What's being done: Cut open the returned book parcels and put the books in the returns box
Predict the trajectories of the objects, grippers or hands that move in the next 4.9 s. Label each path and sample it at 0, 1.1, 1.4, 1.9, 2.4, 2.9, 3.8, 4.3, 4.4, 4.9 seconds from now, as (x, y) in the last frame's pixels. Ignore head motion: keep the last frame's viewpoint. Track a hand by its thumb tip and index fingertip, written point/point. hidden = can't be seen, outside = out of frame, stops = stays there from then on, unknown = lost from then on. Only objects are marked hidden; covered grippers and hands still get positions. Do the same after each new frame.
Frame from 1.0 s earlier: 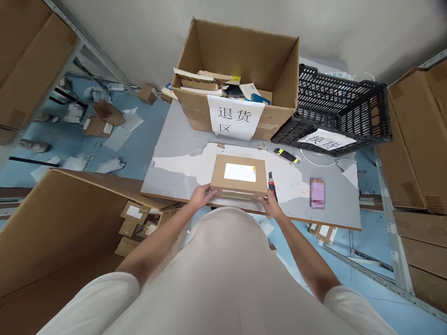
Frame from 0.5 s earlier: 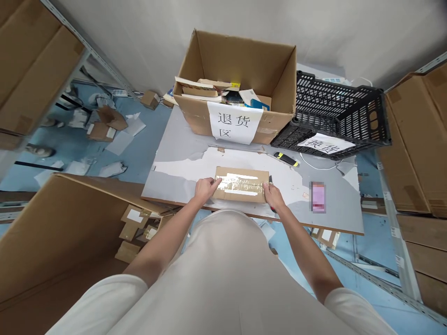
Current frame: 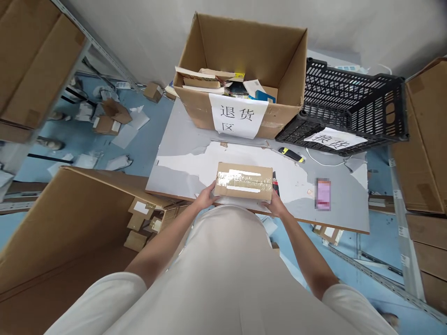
red and black utility knife: (275, 183) (275, 183) (275, 183) (278, 180) (258, 177) (227, 172) (288, 185) (292, 193) (292, 193) (289, 197)
left hand: (219, 197)/(219, 185) (215, 191)/(217, 182) (219, 180)/(218, 185) (218, 170)/(216, 179) (227, 194)/(229, 183) (226, 192)/(230, 182) (225, 191)/(229, 183) (236, 197)/(238, 163) stops
right hand: (261, 201)/(263, 186) (262, 197)/(265, 186) (267, 186)/(264, 190) (271, 188)/(274, 184) unknown

